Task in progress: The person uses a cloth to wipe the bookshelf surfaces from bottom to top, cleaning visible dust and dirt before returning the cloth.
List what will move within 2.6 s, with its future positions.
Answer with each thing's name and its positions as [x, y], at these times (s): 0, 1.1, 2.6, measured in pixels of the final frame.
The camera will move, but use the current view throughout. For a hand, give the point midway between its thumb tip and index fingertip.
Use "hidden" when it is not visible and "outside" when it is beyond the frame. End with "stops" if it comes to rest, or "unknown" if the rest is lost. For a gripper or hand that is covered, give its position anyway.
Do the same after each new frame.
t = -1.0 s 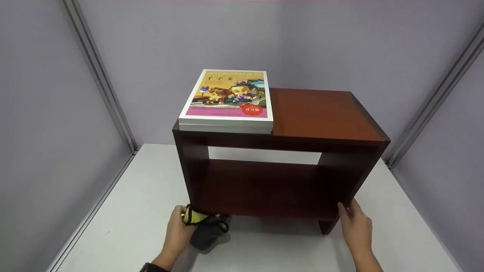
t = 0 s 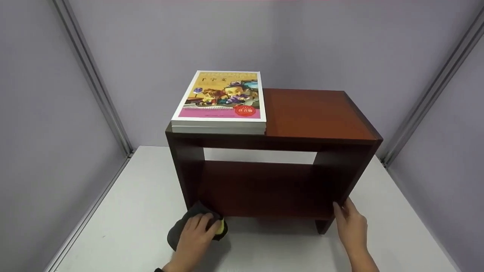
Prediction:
gray and yellow cloth: [195, 226] [294, 219] [198, 227]
left hand: [215, 224] [318, 227] [218, 220]

